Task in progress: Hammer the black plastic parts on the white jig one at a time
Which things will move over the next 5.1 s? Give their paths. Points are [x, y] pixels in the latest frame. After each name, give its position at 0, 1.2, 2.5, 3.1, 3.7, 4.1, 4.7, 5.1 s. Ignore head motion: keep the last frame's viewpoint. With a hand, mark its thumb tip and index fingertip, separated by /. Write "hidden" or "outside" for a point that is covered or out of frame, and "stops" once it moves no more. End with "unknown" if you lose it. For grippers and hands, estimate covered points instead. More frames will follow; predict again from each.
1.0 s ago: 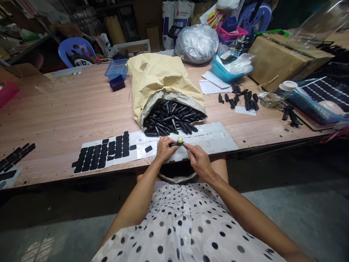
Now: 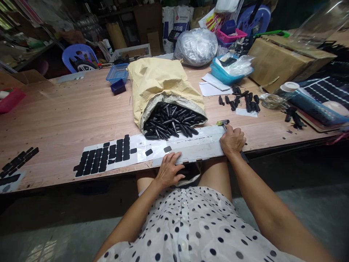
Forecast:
small hammer with yellow tip: [225, 127] [223, 126] [186, 145] [221, 125] stops
black tapered plastic part: hidden [169, 146] [177, 146] [178, 146] hidden hidden hidden hidden
left hand: [183, 175]/[184, 168] [170, 148]/[170, 146] [177, 148]/[178, 146] [178, 148]/[178, 146] [182, 177]/[183, 173] [178, 172]/[181, 173] [155, 147]/[157, 142] [160, 147]/[160, 145]
right hand: [225, 132]/[224, 127] [224, 132]/[222, 127] [191, 152]/[184, 146] [223, 130]/[220, 125] stops

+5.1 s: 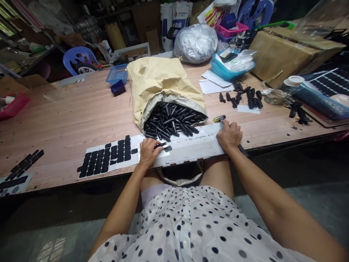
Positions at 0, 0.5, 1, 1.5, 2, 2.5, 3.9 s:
black tapered plastic part: [160, 146] [179, 146] [180, 146] [179, 147] stops
left hand: [161, 146]/[161, 144] [179, 148]/[179, 145] [179, 149]/[180, 145] [179, 149]/[179, 145] [178, 149]/[180, 146] stops

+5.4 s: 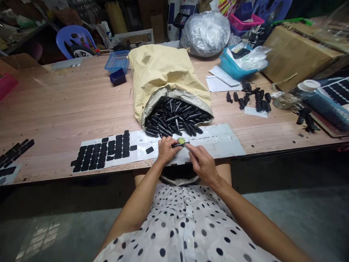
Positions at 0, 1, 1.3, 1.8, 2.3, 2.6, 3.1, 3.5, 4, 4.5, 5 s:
small hammer with yellow tip: [185, 145] [223, 125] [222, 125] [223, 125] [221, 124] [222, 124] [221, 125] [210, 131] [186, 145] [193, 143] [223, 126]
black tapered plastic part: [178, 145] [182, 145] [191, 164] hidden hidden hidden hidden hidden hidden hidden hidden
black tapered plastic part: hidden hidden hidden hidden [150, 136] [170, 144] [181, 146] [182, 145] [179, 145] [183, 144] [183, 146]
left hand: [181, 147]/[180, 145] [181, 147]/[181, 144] [188, 165]/[187, 161] [177, 158]/[178, 154] [149, 139]/[148, 138] [168, 147]/[167, 145] [180, 148]/[180, 145] stops
right hand: [190, 152]/[182, 145] [227, 131]/[223, 125] [225, 131]/[222, 126] [225, 131]/[222, 125] [223, 131]/[222, 125] [224, 131]/[221, 125] [224, 131]/[221, 125] [212, 137]/[208, 131] [191, 151]/[183, 145] [200, 149]/[192, 143] [225, 132]/[222, 126]

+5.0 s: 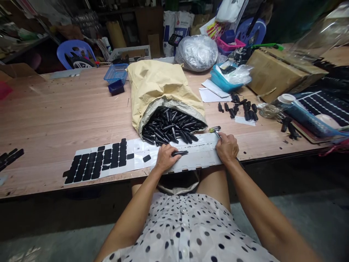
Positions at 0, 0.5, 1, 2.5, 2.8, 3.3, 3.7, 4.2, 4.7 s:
small hammer with yellow tip: [217, 133] [217, 132] [216, 133] [192, 148] [184, 152] [191, 151] [217, 134] [214, 131] [214, 131]
black tapered plastic part: [180, 153] [187, 178] hidden hidden hidden hidden hidden hidden hidden
black tapered plastic part: hidden hidden hidden [177, 152] [176, 151] [177, 152] [177, 152] [182, 175] hidden
left hand: [179, 155]/[178, 153] [182, 178]/[184, 174] [168, 158]/[171, 156] [178, 154]/[178, 152] [178, 154]/[179, 152] [178, 154]/[178, 153] [177, 154]/[177, 153] [181, 174]/[181, 170] [148, 146]/[153, 142]
right hand: [220, 139]/[217, 134] [218, 139]/[216, 134] [217, 139]/[215, 134] [196, 154]/[192, 147] [188, 159]/[182, 151] [196, 157]/[190, 149] [219, 139]/[216, 133] [216, 138]/[214, 131] [215, 138]/[213, 131]

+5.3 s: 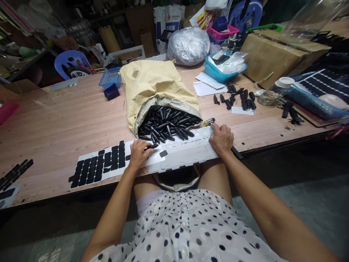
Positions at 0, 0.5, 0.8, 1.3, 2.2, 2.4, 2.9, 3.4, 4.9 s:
small hammer with yellow tip: [210, 125] [211, 125] [203, 135] [182, 149] [218, 127] stops
black tapered plastic part: [152, 146] [175, 149] [176, 149] [176, 149] [176, 150] [176, 149] [187, 178] hidden hidden
left hand: [152, 148]/[154, 146] [176, 151]/[176, 148] [177, 151]/[177, 149] [178, 151]/[178, 148] [178, 152]/[178, 149] [177, 151]/[177, 148] [187, 181]/[187, 176] [145, 140]/[149, 136] [176, 152]/[176, 145]
right hand: [213, 132]/[211, 125] [213, 130]/[212, 125] [205, 140]/[201, 132] [188, 155]/[179, 149] [219, 132]/[217, 127] stops

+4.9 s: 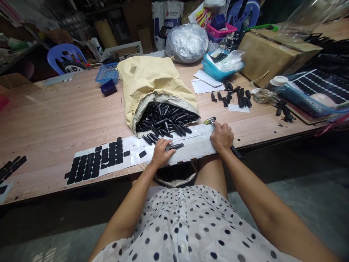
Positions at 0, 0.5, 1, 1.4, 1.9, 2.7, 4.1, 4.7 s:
small hammer with yellow tip: [212, 124] [191, 136] [181, 145] [193, 139] [214, 124] [213, 125] [213, 124] [186, 140]
black tapered plastic part: [147, 140] [147, 140] [147, 140] [147, 140] [147, 140] [147, 140] [172, 147] [172, 147]
left hand: [173, 149]/[174, 142] [174, 148]/[175, 145] [174, 147]/[176, 145] [174, 147]/[175, 145] [173, 148]/[174, 146] [182, 174]/[181, 168] [171, 150]/[172, 145] [172, 149]/[171, 146]
right hand: [214, 129]/[212, 124] [195, 140]/[190, 134] [185, 150]/[179, 145] [197, 143]/[192, 137] [216, 129]/[214, 124] [215, 129]/[214, 124] [214, 129]/[213, 124] [189, 145]/[185, 139]

